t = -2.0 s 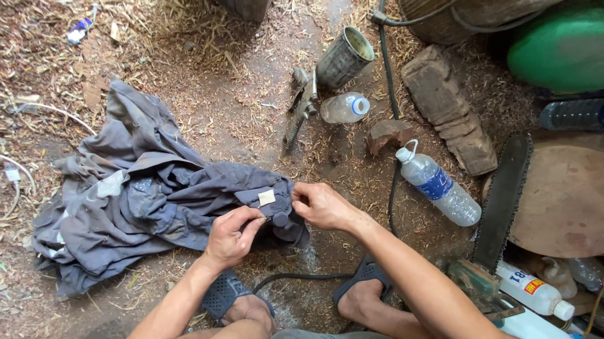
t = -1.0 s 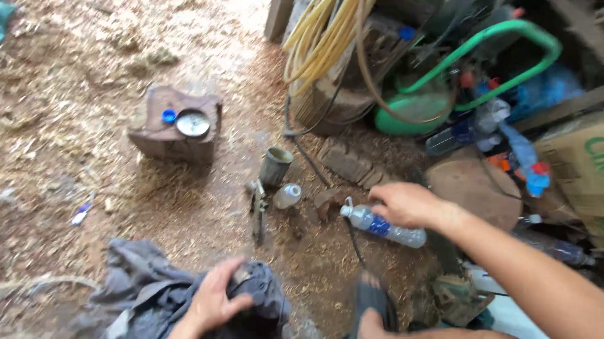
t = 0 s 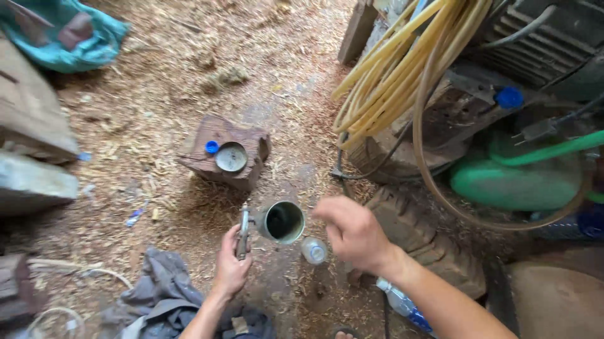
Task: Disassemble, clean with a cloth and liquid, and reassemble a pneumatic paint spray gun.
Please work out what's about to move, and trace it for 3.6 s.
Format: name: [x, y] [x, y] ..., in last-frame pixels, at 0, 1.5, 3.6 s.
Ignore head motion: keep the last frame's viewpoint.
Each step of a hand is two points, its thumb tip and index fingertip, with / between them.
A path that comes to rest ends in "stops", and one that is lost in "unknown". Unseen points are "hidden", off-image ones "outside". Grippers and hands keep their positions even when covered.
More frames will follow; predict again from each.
metal paint spray gun with cup: [266, 226] [51, 336] hidden
left hand: [250, 254]/[240, 227] [63, 337]/[5, 306] unknown
right hand: [330, 222]/[318, 213] [228, 260]/[234, 246] unknown

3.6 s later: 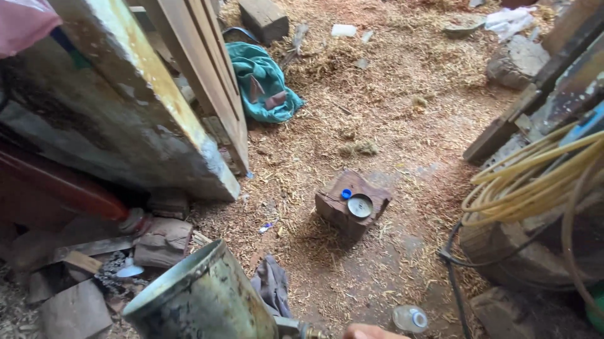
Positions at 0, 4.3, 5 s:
yellow air hose: [533, 184] [576, 174] [504, 200]

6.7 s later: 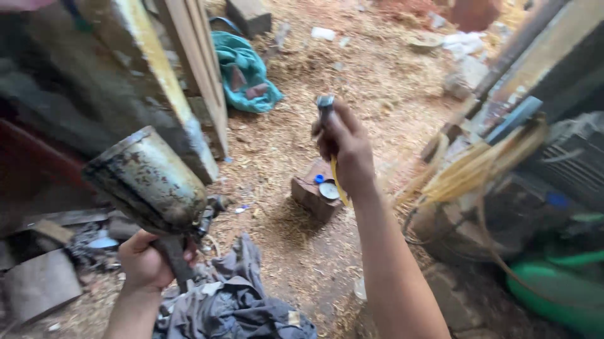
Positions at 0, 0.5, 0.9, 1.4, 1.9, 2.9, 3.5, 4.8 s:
metal paint spray gun with cup: [165, 202] [41, 170] outside outside [171, 102] [515, 63] [556, 100] [299, 125]
yellow air hose: [462, 174] [377, 136] [416, 134] [410, 125] [430, 158] [483, 171] [519, 157] [480, 176]
left hand: [151, 230]/[183, 220] [89, 217]/[126, 186] [76, 237]/[104, 192] [47, 318]/[89, 235] [211, 193]/[230, 165] [370, 186]/[386, 193] [392, 185]/[406, 204] [274, 128]/[281, 132]
right hand: [337, 112]/[324, 106] [224, 233]/[225, 216] [209, 268]/[219, 243] [202, 292]/[217, 259] [250, 218]/[270, 149] [404, 131]/[453, 87] [434, 156]/[489, 111] [307, 209]/[307, 156]

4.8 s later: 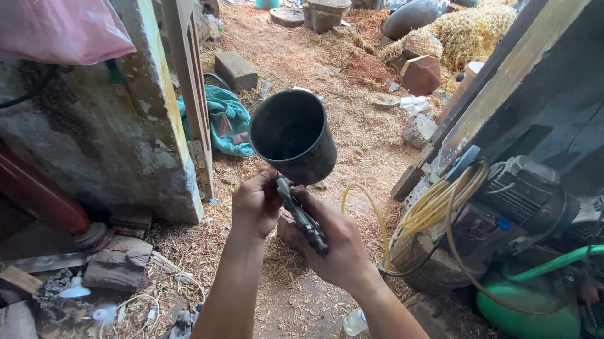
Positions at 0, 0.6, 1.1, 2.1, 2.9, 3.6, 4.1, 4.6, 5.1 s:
metal paint spray gun with cup: [294, 165] [279, 184] [273, 186] [264, 193] [262, 193] [308, 150] [244, 240] [317, 332] [319, 336]
left hand: [267, 169]/[274, 173] [260, 182]/[269, 186] [255, 185]/[266, 181] [264, 202]/[266, 193] [255, 201]/[257, 187] [298, 235]/[298, 183] [232, 297]/[242, 265] outside/[291, 290] outside/[294, 292]
right hand: [301, 234]/[301, 189] [303, 242]/[289, 203] [310, 250]/[287, 206] [298, 258]/[282, 212] [303, 259]/[285, 213] [280, 221]/[301, 178] [379, 287]/[368, 275] [341, 334]/[358, 298] [345, 337]/[359, 314]

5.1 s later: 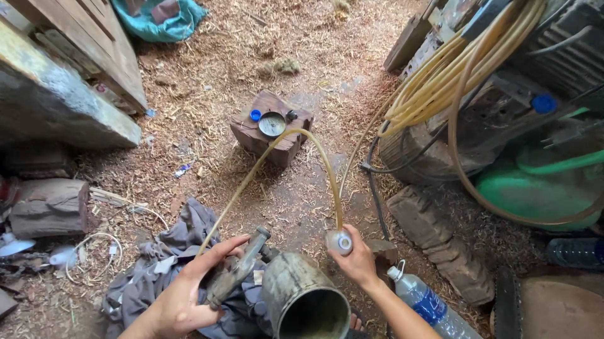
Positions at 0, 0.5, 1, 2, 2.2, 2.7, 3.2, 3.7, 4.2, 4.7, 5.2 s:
metal paint spray gun with cup: [278, 287] [291, 274] [306, 275] [450, 123] [436, 135] [413, 135] [382, 112] [375, 111] [390, 121] [357, 144] [345, 140]
small clear plastic bottle: [339, 242] [346, 281] [342, 282] [335, 284] stops
small metal nozzle cap: [291, 116] [291, 116] [291, 116] [291, 116] [291, 116] [303, 110] [318, 102] [321, 110] [313, 110] [305, 136] [297, 135]
left hand: [214, 313]/[244, 240] [231, 291]/[257, 227] [249, 295]/[267, 236] [354, 160]/[350, 133] [281, 103]/[275, 102] [295, 118]/[286, 110] [313, 101]/[324, 94] [317, 112]/[326, 105] [312, 117]/[317, 104] [304, 143]/[310, 130] [296, 142]/[301, 125]
right hand: [328, 250]/[343, 226] [333, 297]/[348, 265] [349, 297]/[357, 270] [374, 186]/[378, 169] [378, 180]/[375, 167] [371, 177]/[374, 159] [350, 166]/[362, 134] [346, 168]/[360, 138] [360, 180]/[370, 145] [337, 204]/[345, 166] [329, 199]/[337, 164]

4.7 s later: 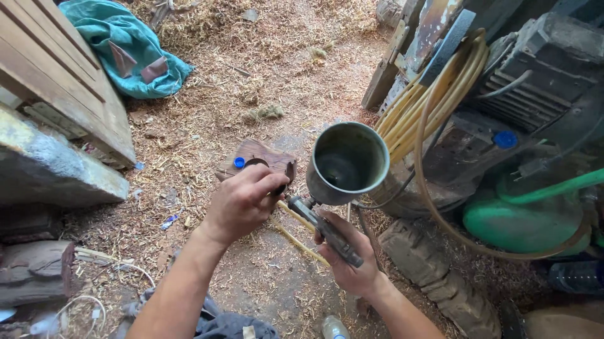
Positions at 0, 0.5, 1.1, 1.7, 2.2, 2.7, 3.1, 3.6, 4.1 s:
metal paint spray gun with cup: [335, 188] [323, 186] [325, 222] [339, 233] [340, 240] [339, 257] [330, 285] [353, 262] [361, 257]
small metal nozzle cap: [280, 186] [273, 186] [278, 238] [286, 253] [293, 264] [286, 270] [279, 283] [296, 274] [297, 264]
left hand: [281, 193]/[285, 180] [274, 192]/[278, 175] [278, 254]/[280, 236] [289, 264]/[294, 247] [289, 254]/[291, 254] [293, 253]/[284, 263] [287, 261]/[275, 274] [292, 298]/[297, 279] [297, 279]/[302, 275]
right hand: [320, 252]/[326, 212] [311, 247]/[317, 210] [326, 284]/[320, 247] [333, 298]/[330, 259] [330, 302]/[329, 266] [329, 308]/[328, 281] [339, 327]/[334, 316] [339, 316]/[335, 284] [341, 316]/[339, 276]

